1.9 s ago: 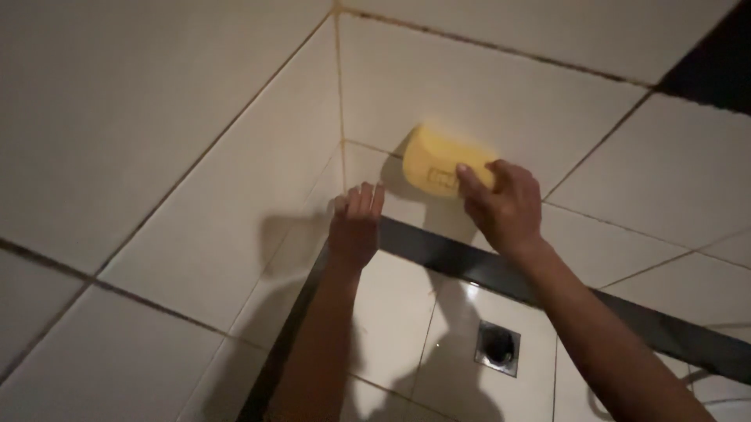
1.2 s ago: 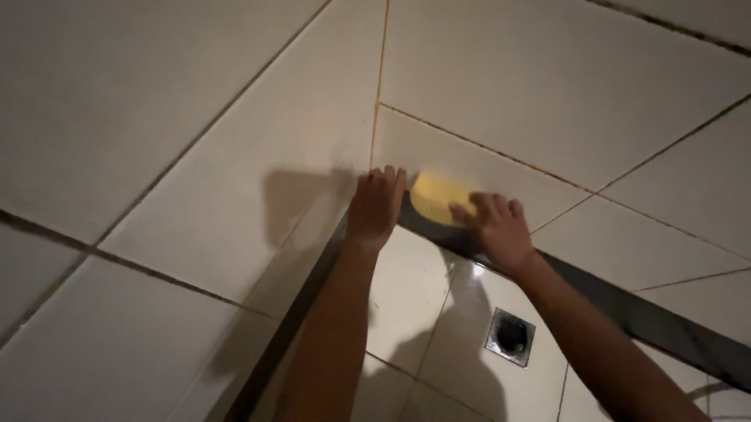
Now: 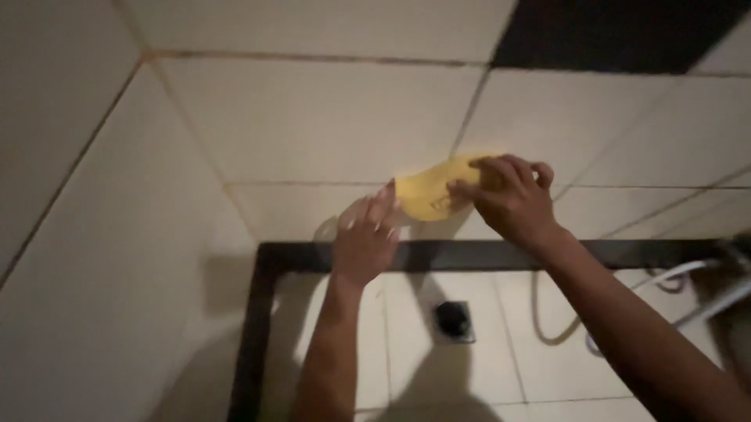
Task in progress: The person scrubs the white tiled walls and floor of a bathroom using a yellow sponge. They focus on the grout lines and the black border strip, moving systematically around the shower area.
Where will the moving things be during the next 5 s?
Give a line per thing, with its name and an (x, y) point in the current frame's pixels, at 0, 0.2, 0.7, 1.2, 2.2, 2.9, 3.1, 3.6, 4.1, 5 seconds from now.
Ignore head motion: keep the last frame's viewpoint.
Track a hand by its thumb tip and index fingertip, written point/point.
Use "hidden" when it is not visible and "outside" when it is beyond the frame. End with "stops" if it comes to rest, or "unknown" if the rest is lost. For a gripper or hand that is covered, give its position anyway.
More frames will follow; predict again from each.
yellow sponge: (444, 189) (494, 61) (474, 192) (481, 147) (504, 239) (517, 247) (517, 226) (481, 191) (567, 94) (544, 115)
left hand: (397, 232)/(395, 203) (391, 236)/(394, 207) (412, 219)/(419, 184) (392, 241)/(399, 215) (498, 271)/(487, 223) (503, 258)/(510, 232) (505, 241)/(511, 209) (474, 208)/(476, 179) (555, 122)/(570, 86) (533, 142)/(549, 112)
right hand: (477, 202)/(450, 187) (507, 116)/(510, 77) (505, 201)/(484, 190) (500, 178)/(498, 158) (525, 261)/(511, 244) (524, 259)/(527, 235) (528, 238)/(527, 214) (556, 243)/(570, 224) (546, 252)/(558, 230) (545, 257)/(551, 246)

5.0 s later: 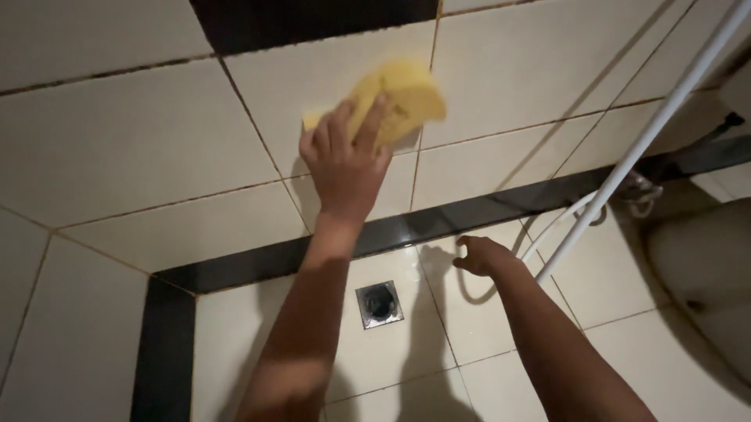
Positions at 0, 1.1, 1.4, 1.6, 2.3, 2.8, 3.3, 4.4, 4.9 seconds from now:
yellow sponge: (380, 107) (357, 216) (356, 237) (357, 237) (379, 239) (391, 238) (419, 77) (374, 129) outside
left hand: (382, 146)/(381, 104) (349, 232)/(369, 209) (350, 257)/(368, 228) (352, 256)/(367, 224) (371, 258)/(387, 225) (381, 262)/(389, 216) (409, 118)/(404, 69) (354, 151)/(359, 114) (337, 42)/outside
right hand: (454, 263)/(459, 242) (447, 276)/(450, 254) (426, 256)/(442, 255) (422, 245)/(440, 254) (410, 261)/(407, 222) (417, 255)/(413, 212) (443, 244)/(440, 204) (428, 251)/(426, 231) (393, 68)/outside

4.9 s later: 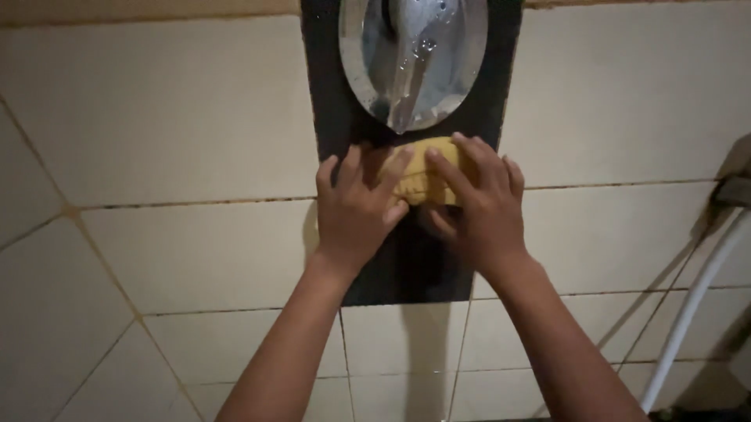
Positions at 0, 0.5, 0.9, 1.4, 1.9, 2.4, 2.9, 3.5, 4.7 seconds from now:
yellow sponge: (420, 171) (408, 191) (411, 194) (423, 283) (475, 269) (460, 376) (441, 388) (422, 368) (370, 384)
left hand: (404, 199)/(414, 150) (387, 207)/(383, 177) (394, 218)/(393, 190) (415, 305)/(414, 276) (413, 365)/(425, 331) (405, 382)/(413, 351) (358, 371)/(365, 352) (357, 381)/(361, 358) (346, 405)/(358, 365)
right hand: (433, 214)/(440, 155) (435, 211)/(420, 179) (432, 220)/(419, 188) (447, 295)/(439, 273) (498, 286)/(495, 267) (476, 377)/(468, 366) (469, 397)/(450, 379) (442, 376)/(427, 355) (411, 409)/(402, 358)

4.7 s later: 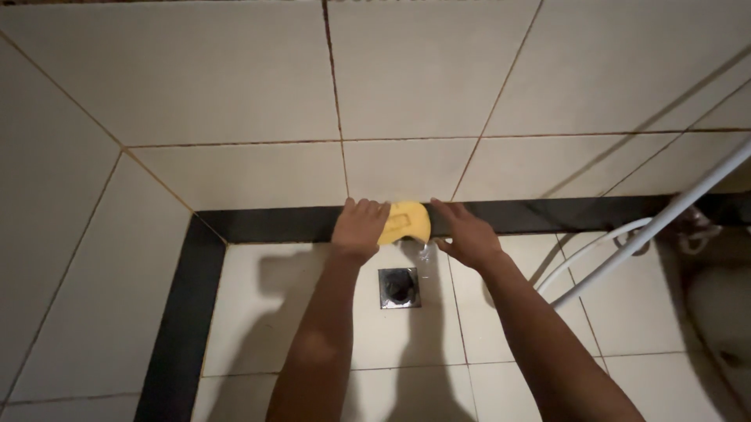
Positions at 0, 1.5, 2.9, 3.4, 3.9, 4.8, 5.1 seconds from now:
yellow sponge: (395, 222) (412, 220) (433, 223) (506, 153) (557, 139) (487, 159) (480, 158)
left hand: (370, 238)/(384, 203) (392, 226)/(409, 202) (420, 232)/(440, 198) (482, 168)/(513, 144) (534, 156)/(563, 141) (470, 175)/(497, 157) (461, 171)/(489, 152)
right hand: (436, 246)/(432, 200) (431, 245)/(434, 199) (444, 240)/(447, 198) (496, 210)/(498, 199) (493, 220)/(492, 215) (495, 199)/(494, 187) (502, 190)/(502, 154)

